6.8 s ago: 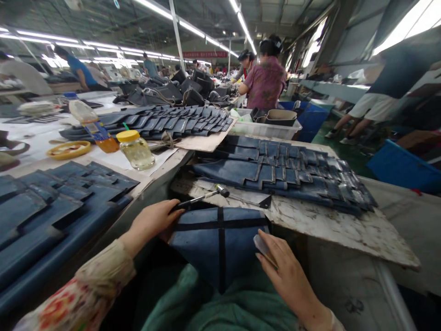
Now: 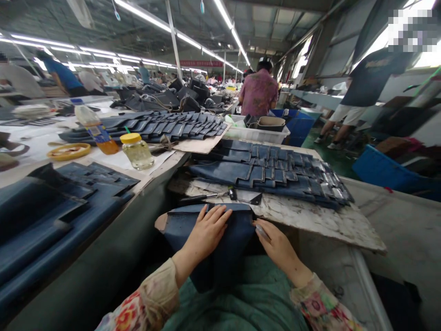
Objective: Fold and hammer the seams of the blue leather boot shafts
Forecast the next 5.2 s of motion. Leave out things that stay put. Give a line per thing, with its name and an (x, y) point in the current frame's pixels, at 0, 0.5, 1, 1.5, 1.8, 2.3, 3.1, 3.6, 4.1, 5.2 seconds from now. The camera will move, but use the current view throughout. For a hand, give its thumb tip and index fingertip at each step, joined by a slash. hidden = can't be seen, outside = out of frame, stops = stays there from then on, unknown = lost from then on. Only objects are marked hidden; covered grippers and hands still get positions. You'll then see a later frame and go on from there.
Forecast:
blue leather boot shaft: (215, 241) (215, 242) (212, 233) (209, 231) (209, 233) (207, 238) (206, 242) stops
small white-tipped folding tool: (262, 232) (260, 226) (272, 220) (247, 214) (232, 215) (214, 217) (212, 220) (212, 220) (213, 218) (210, 213)
left hand: (224, 224)/(231, 211) (227, 222)/(233, 216) (251, 227)/(253, 217) (241, 225)/(243, 216) (225, 225)/(230, 218) (205, 233)/(208, 218) (201, 229)/(202, 219) (202, 226)/(205, 219) (201, 226)/(208, 221) (204, 228)/(210, 221)
right hand: (259, 234)/(253, 225) (257, 227)/(255, 229) (268, 226)/(265, 212) (252, 221)/(245, 213) (236, 222)/(230, 215) (218, 223)/(213, 216) (216, 226)/(211, 223) (216, 226)/(211, 220) (216, 223)/(212, 220) (215, 218)/(210, 211)

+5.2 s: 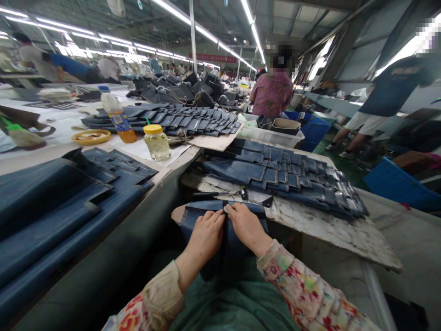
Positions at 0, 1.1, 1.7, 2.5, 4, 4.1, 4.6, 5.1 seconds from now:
small hammer with black grip: (223, 193) (223, 193) (223, 193) (227, 190) (220, 224) (230, 224) (208, 221) (158, 236)
small white-tipped folding tool: (227, 210) (195, 211) (200, 210) (235, 223) (243, 232) stops
left hand: (221, 224)/(226, 218) (188, 222)/(192, 211) (187, 218)/(190, 211) (210, 193)/(209, 190) (201, 247)/(199, 255) (212, 245)/(208, 253) (185, 251)/(183, 256) (124, 269)/(127, 264)
right hand: (232, 215)/(226, 208) (199, 216)/(193, 213) (205, 215)/(198, 212) (242, 232)/(232, 221) (250, 241)/(240, 229) stops

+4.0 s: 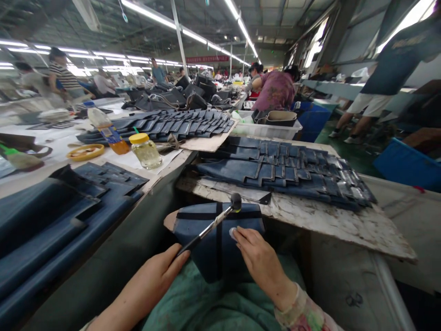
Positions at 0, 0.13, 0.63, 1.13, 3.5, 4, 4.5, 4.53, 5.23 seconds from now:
small hammer with black grip: (210, 228) (221, 226) (197, 225) (150, 245) (197, 187) stops
blue leather boot shaft: (219, 239) (220, 237) (218, 239) (217, 238) (234, 171) stops
blue leather boot shaft: (41, 208) (41, 208) (41, 208) (41, 208) hidden (127, 127) (162, 145) (150, 146) (210, 229)
small white-tipped folding tool: (234, 234) (235, 231) (235, 233) (235, 234) hidden hidden (307, 113) (309, 110) (258, 184)
left hand: (188, 254)/(188, 263) (198, 252)/(197, 260) (171, 261)/(172, 264) (115, 282)/(120, 276) unknown

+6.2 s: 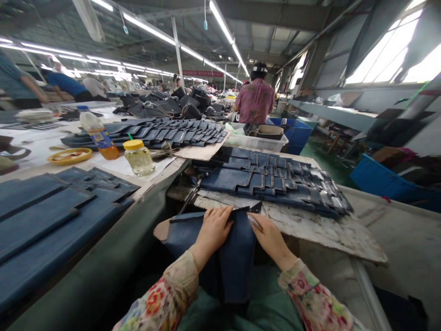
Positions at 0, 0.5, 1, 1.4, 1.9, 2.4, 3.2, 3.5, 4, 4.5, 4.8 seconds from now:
blue leather boot shaft: (218, 250) (214, 252) (210, 244) (211, 243) (210, 242) (208, 241) (209, 248) (211, 252) stops
small white-tipped folding tool: (254, 222) (255, 253) (258, 251) (259, 251) (279, 229) (250, 223) (216, 222) (219, 226) (215, 228) stops
left hand: (231, 221)/(234, 207) (231, 232)/(240, 223) (242, 226)/(245, 226) (226, 226)/(228, 226) (252, 235)/(253, 224) (243, 233)/(247, 225) (208, 237)/(212, 225) (206, 246)/(210, 229) (205, 241)/(207, 227) (206, 227)/(206, 229) (203, 226)/(203, 230)
right hand: (253, 226)/(247, 217) (255, 251)/(247, 237) (260, 250)/(251, 237) (260, 251)/(252, 237) (273, 236)/(271, 221) (257, 230)/(250, 222) (220, 231)/(216, 222) (223, 234)/(218, 225) (220, 235)/(214, 228) stops

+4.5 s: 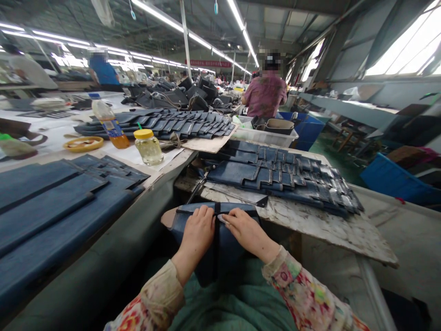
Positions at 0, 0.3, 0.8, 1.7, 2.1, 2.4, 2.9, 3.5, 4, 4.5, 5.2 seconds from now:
small hammer with black grip: (197, 188) (197, 188) (197, 188) (197, 188) (197, 188) (197, 188) (197, 188) (197, 188) (197, 188) (197, 188) (189, 169)
small white-tipped folding tool: (222, 218) (222, 217) (221, 217) (218, 208) (226, 210) (223, 207) (214, 209) hidden hidden (218, 214) (221, 220)
left hand: (213, 217)/(213, 219) (210, 216)/(210, 219) (209, 222)/(217, 220) (210, 225)/(217, 221) (215, 223)/(221, 213) (215, 220)/(218, 219) (205, 225)/(207, 214) (184, 226)/(189, 215) (176, 226)/(178, 213) (183, 206)/(184, 210) (183, 180)/(180, 182)
right hand: (228, 224)/(221, 218) (228, 224)/(221, 217) (226, 223)/(219, 218) (223, 215)/(216, 209) (232, 220)/(225, 211) (231, 217)/(223, 208) (220, 217)/(212, 209) (197, 221)/(189, 213) (185, 220)/(176, 214) (230, 222)/(215, 215) (232, 229)/(219, 218)

